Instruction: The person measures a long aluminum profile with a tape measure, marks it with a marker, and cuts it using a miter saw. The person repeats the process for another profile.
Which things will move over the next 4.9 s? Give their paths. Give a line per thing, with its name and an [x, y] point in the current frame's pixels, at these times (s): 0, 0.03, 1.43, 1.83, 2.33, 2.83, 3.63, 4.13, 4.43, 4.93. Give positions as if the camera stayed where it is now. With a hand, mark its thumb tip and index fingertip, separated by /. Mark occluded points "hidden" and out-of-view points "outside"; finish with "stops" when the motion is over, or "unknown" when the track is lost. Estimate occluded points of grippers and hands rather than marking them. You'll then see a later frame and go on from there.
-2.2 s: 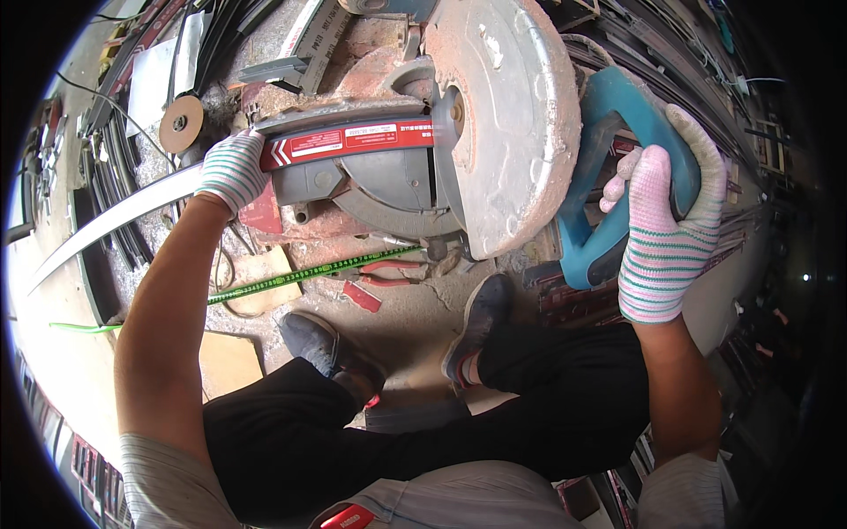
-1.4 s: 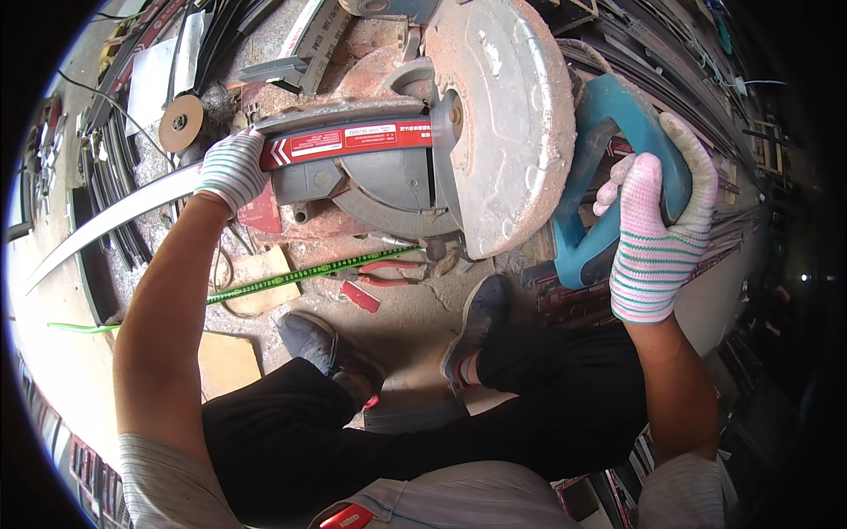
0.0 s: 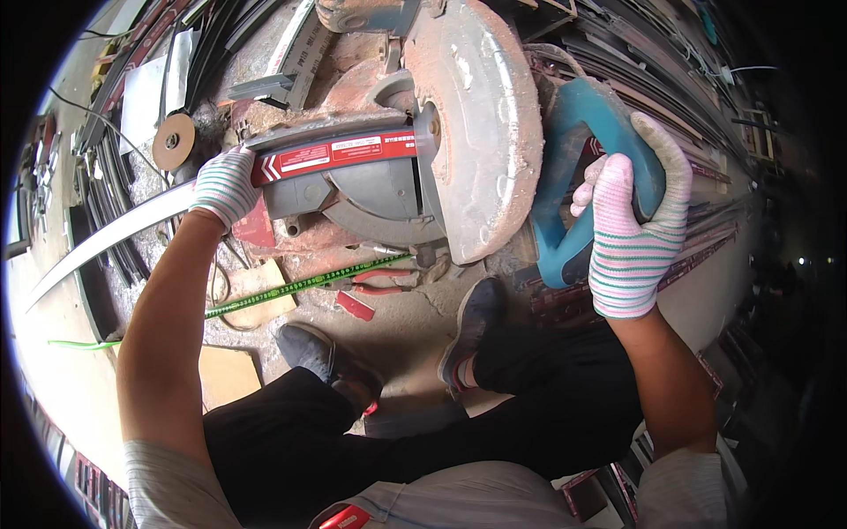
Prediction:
miter saw with teal handle: [492, 139] [490, 138] [539, 99] [529, 103] [498, 128] [479, 133] [473, 142] [480, 137] [484, 130] [486, 130]
right hand: [608, 158]/[635, 119] [607, 160]/[635, 120] [583, 166]/[633, 125] [579, 174]/[623, 132] [580, 183]/[627, 145] [576, 197]/[614, 159] [557, 215]/[597, 177] [575, 198]/[612, 160] [589, 175]/[622, 134] [595, 179]/[626, 135]

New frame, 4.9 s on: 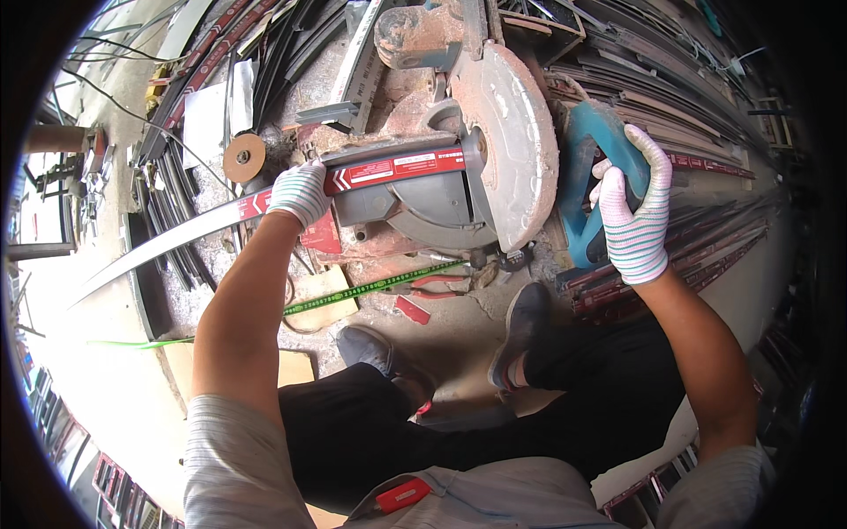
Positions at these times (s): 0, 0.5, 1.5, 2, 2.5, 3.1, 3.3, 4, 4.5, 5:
miter saw with teal handle: [519, 143] [520, 142] [520, 145] [522, 142] [521, 144] [516, 147] [513, 144] [516, 152] [512, 159] [527, 131]
right hand: [607, 173]/[626, 133] [608, 176]/[626, 135] [603, 184]/[625, 142] [611, 172]/[630, 129] [609, 177]/[629, 134] [600, 194]/[627, 154] [606, 188]/[632, 149] [595, 202]/[624, 163] [586, 215]/[615, 175] [622, 128]/[637, 84]

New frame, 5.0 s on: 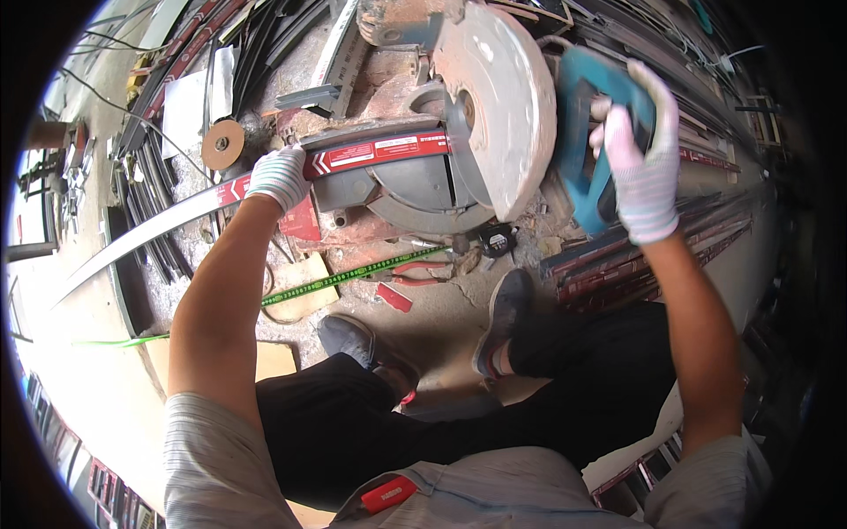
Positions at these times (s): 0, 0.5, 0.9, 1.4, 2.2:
miter saw with teal handle: [513, 106] [507, 22] [494, 17] [513, 42] [499, 2]
long aluminum profile with red label: [266, 179] [250, 205] [231, 233] [241, 231] [211, 270]
left hand: [302, 179]/[296, 162] [298, 193]/[289, 189] [279, 216]/[273, 211] [271, 233]/[263, 214] [325, 371]/[298, 327]
right hand: [609, 108]/[625, 66] outside outside outside [488, 260]/[492, 225]

